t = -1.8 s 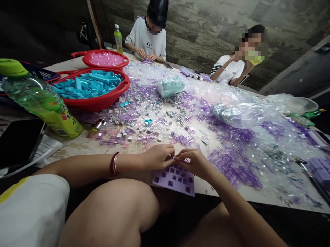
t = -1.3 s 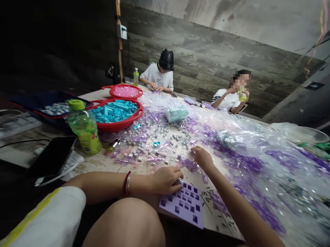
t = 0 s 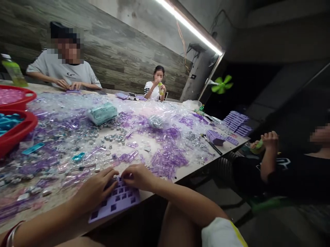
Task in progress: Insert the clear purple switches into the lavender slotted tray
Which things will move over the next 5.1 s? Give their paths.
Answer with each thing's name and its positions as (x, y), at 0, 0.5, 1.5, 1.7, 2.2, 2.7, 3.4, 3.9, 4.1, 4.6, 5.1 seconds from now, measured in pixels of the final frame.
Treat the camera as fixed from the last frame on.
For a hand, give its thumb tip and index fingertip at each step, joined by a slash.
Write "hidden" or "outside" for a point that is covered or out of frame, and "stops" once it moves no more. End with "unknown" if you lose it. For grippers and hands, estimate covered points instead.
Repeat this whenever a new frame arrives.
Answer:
lavender slotted tray: (114, 198) (121, 193) (120, 194) (121, 194) (120, 193) (119, 194) (117, 193) (119, 192) stops
right hand: (124, 179)/(120, 178) (131, 180)/(127, 177) (128, 174)/(124, 173) (127, 174)/(124, 174) (125, 176)/(121, 177) (125, 176)/(122, 178) (123, 176)/(122, 180) (124, 176)/(121, 177) (125, 175)/(122, 176) (137, 149)/(134, 145) (132, 137)/(129, 138)

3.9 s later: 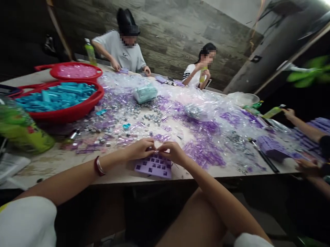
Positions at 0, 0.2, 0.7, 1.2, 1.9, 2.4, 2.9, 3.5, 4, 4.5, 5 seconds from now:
clear purple switch: hidden hidden hidden (164, 119) (155, 151) (155, 152) (154, 152) hidden hidden hidden hidden
right hand: (159, 153)/(157, 153) (160, 153)/(158, 153) (173, 134)/(171, 129) (168, 121)/(165, 121) (159, 153)/(157, 152) (158, 153)/(156, 153) (157, 154)/(155, 154) (157, 154)/(157, 157) (157, 155)/(157, 159) (156, 155)/(156, 157) (154, 154)/(156, 160)

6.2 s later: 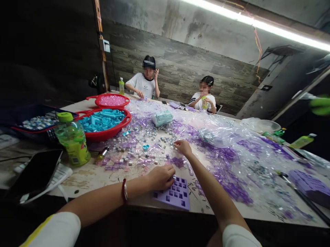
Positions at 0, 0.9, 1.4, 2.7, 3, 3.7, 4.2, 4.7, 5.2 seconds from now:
clear purple switch: hidden hidden hidden hidden hidden (177, 158) (189, 187) (187, 182) (178, 179)
right hand: (176, 145)/(174, 145) (185, 174)/(182, 172) (182, 180)/(180, 178) (180, 178)/(178, 180) (179, 178)/(177, 180) (180, 159)/(174, 157) (189, 181)/(185, 182) (187, 183)/(184, 180) (182, 181)/(179, 180)

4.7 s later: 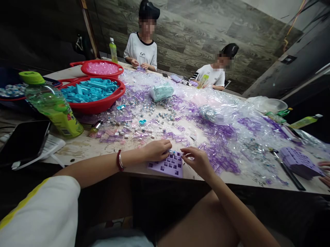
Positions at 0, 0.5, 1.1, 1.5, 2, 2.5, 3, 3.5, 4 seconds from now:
clear purple switch: (181, 154) (173, 152) hidden hidden hidden hidden hidden hidden hidden
right hand: (182, 156)/(179, 153) (177, 153)/(174, 153) (174, 152)/(173, 155) (174, 152)/(173, 156) (174, 153)/(173, 156) (184, 143)/(181, 142) (176, 124)/(171, 125) (176, 127)/(171, 126) (182, 128)/(179, 127)

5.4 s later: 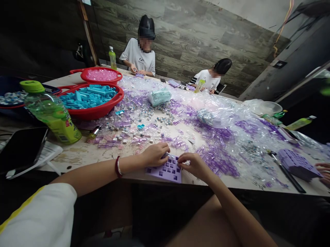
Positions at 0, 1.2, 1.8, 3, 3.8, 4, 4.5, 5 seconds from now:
left hand: (168, 157)/(169, 154) (168, 157)/(169, 154) (168, 157)/(169, 154) (175, 161)/(174, 158) (176, 162)/(174, 154) (175, 160)/(174, 156) (175, 160)/(174, 158) (174, 160)/(172, 160)
right hand: (179, 164)/(177, 165) (180, 163)/(177, 166) (185, 150)/(184, 146) (184, 161)/(182, 162) (180, 159)/(178, 158) (178, 160)/(176, 158) (176, 160)/(175, 163) (175, 159)/(176, 165)

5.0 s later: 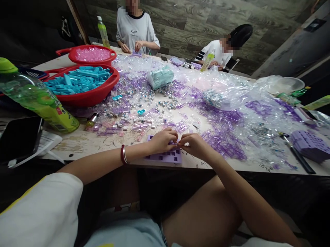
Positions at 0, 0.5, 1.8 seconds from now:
left hand: (177, 146)/(175, 146) (178, 145)/(177, 141) (163, 123)/(166, 121)
right hand: (178, 145)/(179, 151) (181, 128)/(179, 129) (174, 145)/(172, 145)

